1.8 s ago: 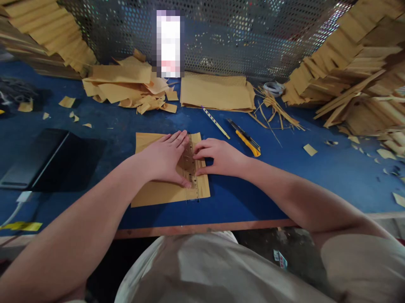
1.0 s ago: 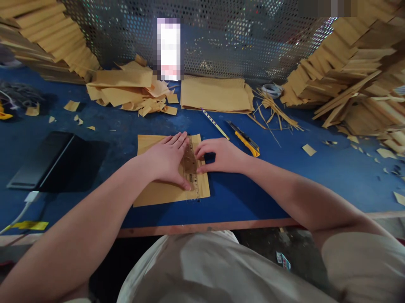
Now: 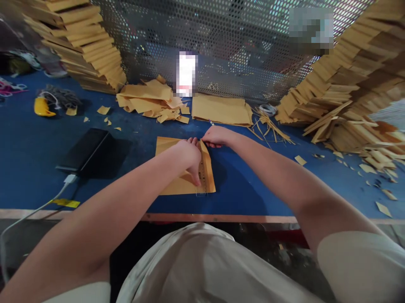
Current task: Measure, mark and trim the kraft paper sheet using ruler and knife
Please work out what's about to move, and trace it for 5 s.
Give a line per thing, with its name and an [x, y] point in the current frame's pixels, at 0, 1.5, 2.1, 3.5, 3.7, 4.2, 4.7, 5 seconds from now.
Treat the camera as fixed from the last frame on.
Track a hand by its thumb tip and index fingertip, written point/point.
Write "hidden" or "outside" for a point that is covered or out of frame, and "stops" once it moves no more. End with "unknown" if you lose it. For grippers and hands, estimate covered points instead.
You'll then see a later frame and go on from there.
clear plastic ruler: [200, 167] [200, 168] [200, 168] [201, 187] [216, 186] [208, 164] [200, 166] [198, 166]
left hand: [200, 189]/[204, 145] [198, 188]/[200, 146] [200, 188]/[201, 143] [189, 152]/[191, 146] [190, 154]/[191, 145] [191, 154]/[198, 135] [191, 153]/[198, 146] [197, 160]/[197, 146]
right hand: [203, 142]/[207, 147] [203, 146]/[207, 152] [210, 176]/[216, 184] [218, 227]/[214, 227] [241, 221]/[242, 229] [217, 187]/[217, 195] [202, 198]/[203, 193] [201, 190]/[199, 183]

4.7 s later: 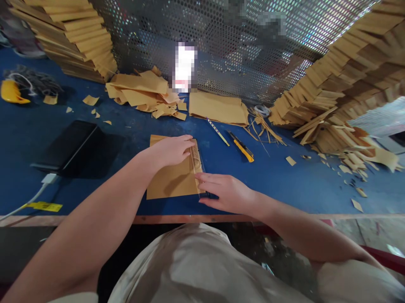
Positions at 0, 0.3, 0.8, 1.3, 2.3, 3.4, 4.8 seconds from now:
clear plastic ruler: [197, 165] [196, 165] [196, 167] [196, 168] [194, 168] [193, 167] [186, 168]
yellow and black utility knife: [241, 146] [241, 146] [241, 146] [239, 145] [210, 147] [207, 136] [232, 144]
left hand: [188, 151]/[195, 144] [195, 159]/[194, 145] [196, 184]/[195, 142] [195, 187]/[193, 141] [194, 188]/[191, 142] [195, 188]/[191, 142] [184, 187]/[183, 140]
right hand: [200, 199]/[201, 194] [199, 190]/[197, 183] [197, 193]/[195, 175] [238, 150]/[238, 143] [202, 161]/[206, 150] [200, 150]/[205, 141] [215, 153]/[206, 151]

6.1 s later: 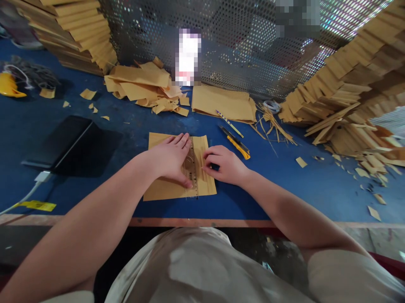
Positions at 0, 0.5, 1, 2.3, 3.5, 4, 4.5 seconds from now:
right hand: [202, 167]/[207, 169] [199, 181]/[198, 165] [199, 182]/[197, 165] [209, 152]/[209, 151] [200, 143]/[202, 147] [208, 181]/[210, 188] [209, 200]/[217, 202]

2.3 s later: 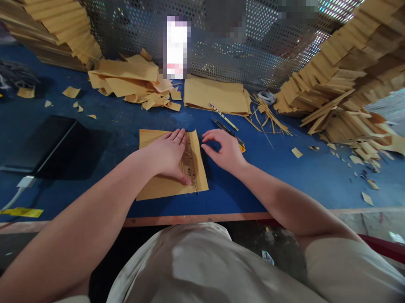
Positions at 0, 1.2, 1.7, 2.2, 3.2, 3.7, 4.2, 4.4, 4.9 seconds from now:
clear plastic ruler: [189, 162] [190, 164] [188, 164] [188, 164] [191, 190] [207, 156] [192, 157] [189, 159] [185, 162]
left hand: [189, 185]/[186, 134] [188, 186]/[184, 140] [186, 183]/[184, 138] [184, 181]/[186, 136] [177, 146]/[176, 145] [180, 147]/[193, 129] [180, 147]/[190, 140] [178, 146]/[187, 142] [186, 163]/[187, 139]
right hand: [202, 147]/[202, 146] [193, 139]/[195, 143] [202, 177]/[205, 184] [204, 196]/[212, 198] [217, 240]/[205, 237] [226, 185]/[208, 184] [202, 193]/[193, 185] [197, 195]/[188, 186] [190, 194]/[187, 186]

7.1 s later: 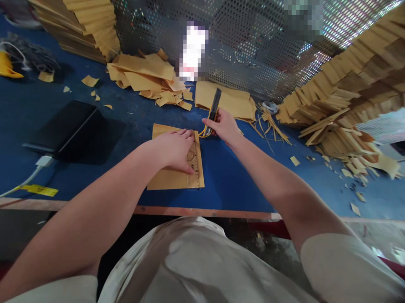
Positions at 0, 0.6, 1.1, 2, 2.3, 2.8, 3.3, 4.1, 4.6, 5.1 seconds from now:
kraft paper sheet: [175, 158] [175, 158] [175, 159] [180, 159] [181, 159] [184, 167] [199, 170] [195, 180] [202, 181] [200, 181]
clear plastic ruler: [192, 159] [192, 159] [189, 158] [180, 154] [182, 154] [211, 168] [211, 168] [211, 168] [215, 173] [213, 168]
yellow and black utility knife: [212, 114] [209, 161] [233, 136] [242, 134] stops
purple-dotted pencil: [231, 120] [231, 120] [231, 120] [231, 120] [231, 120] [231, 120] [231, 120] [234, 121] [238, 126] [246, 117]
left hand: [192, 175]/[194, 135] [191, 174]/[195, 136] [187, 171]/[192, 132] [176, 167]/[183, 132] [179, 167]/[185, 132] [190, 144]/[190, 136] [195, 151]/[194, 145] [193, 146]/[197, 154] [200, 157]/[195, 154] [199, 175]/[196, 155]
right hand: [199, 118]/[209, 118] [201, 175]/[205, 162] [232, 143]/[233, 135] [208, 173]/[209, 174] [209, 169]/[208, 162] [220, 161]/[210, 154] [217, 143]/[206, 140] [241, 130]/[237, 132] [244, 130]/[241, 128] [252, 128]/[245, 125]

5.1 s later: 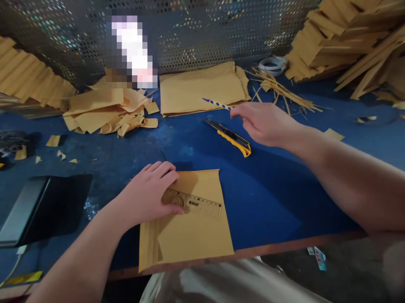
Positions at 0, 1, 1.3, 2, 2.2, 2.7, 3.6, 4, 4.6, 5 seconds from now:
clear plastic ruler: [192, 204] [195, 181] [193, 178] [194, 177] [194, 177] [194, 178] [193, 180] [193, 180] [191, 181] [191, 182]
purple-dotted pencil: [229, 108] [212, 161] [214, 154] stops
left hand: [183, 209]/[175, 184] [188, 191]/[201, 186] [186, 192]/[199, 186] [182, 192]/[197, 186] [180, 195]/[196, 187] [180, 199]/[197, 189] [185, 203]/[197, 188] [185, 203]/[198, 188] [189, 198]/[197, 188] [190, 198]/[198, 188]
right hand: [241, 122]/[228, 121] [223, 187]/[220, 176] [223, 177]/[221, 171] [224, 174]/[223, 171] [224, 176]/[224, 171] [224, 175]/[224, 171] [225, 175]/[225, 172] [225, 176]/[224, 172] [222, 176]/[225, 172] [221, 175]/[226, 173]

